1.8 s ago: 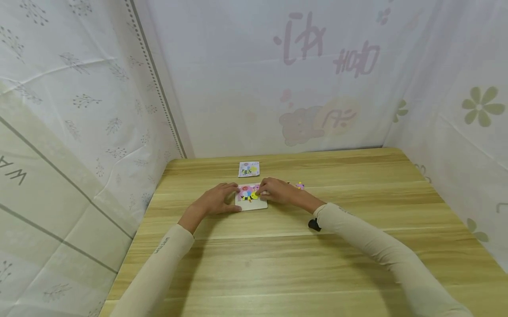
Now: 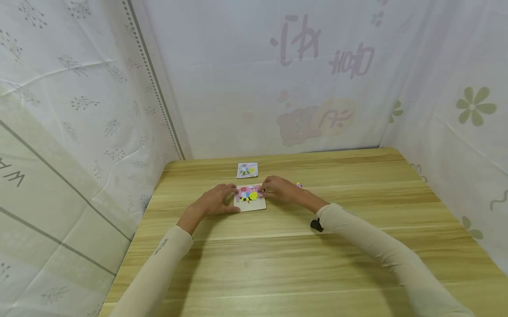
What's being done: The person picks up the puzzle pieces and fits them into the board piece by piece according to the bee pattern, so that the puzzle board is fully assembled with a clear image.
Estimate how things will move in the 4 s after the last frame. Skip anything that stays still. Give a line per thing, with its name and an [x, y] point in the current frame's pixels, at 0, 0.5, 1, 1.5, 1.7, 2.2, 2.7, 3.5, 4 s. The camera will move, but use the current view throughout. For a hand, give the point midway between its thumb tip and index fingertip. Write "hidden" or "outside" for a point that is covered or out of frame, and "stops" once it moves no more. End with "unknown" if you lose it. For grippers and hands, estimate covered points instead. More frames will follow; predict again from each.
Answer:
pink corner puzzle piece: [260, 192] [251, 198] [242, 203] stops
right hand: [255, 195] [246, 200] [237, 205] [234, 208] [234, 209] [234, 208] [236, 208] [266, 188] [274, 186]

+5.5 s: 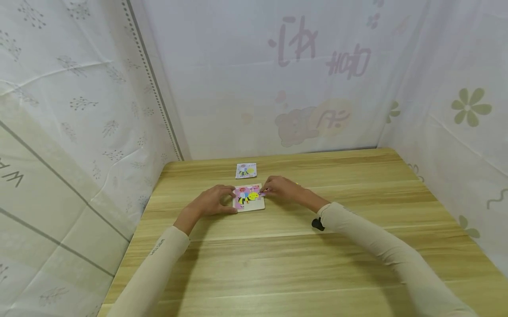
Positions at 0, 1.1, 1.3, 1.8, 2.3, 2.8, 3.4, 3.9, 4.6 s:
pink puzzle piece with black bee legs: [263, 191] [247, 203] stops
right hand: [257, 195] [242, 206] [240, 207] [240, 207] [240, 208] [245, 206] [267, 192] [281, 187] [289, 189]

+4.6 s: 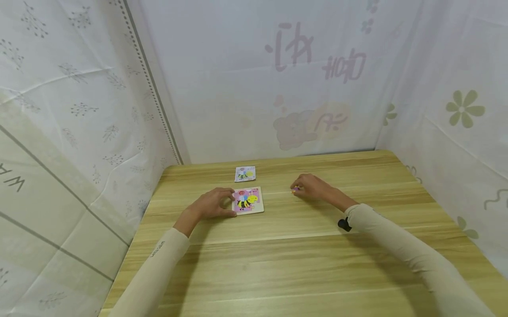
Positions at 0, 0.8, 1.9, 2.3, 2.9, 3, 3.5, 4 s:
pink puzzle piece with orange-yellow spots: [296, 189] [282, 194] [260, 200] [257, 204] [255, 205] stops
right hand: [287, 192] [275, 197] [255, 205] [250, 207] stops

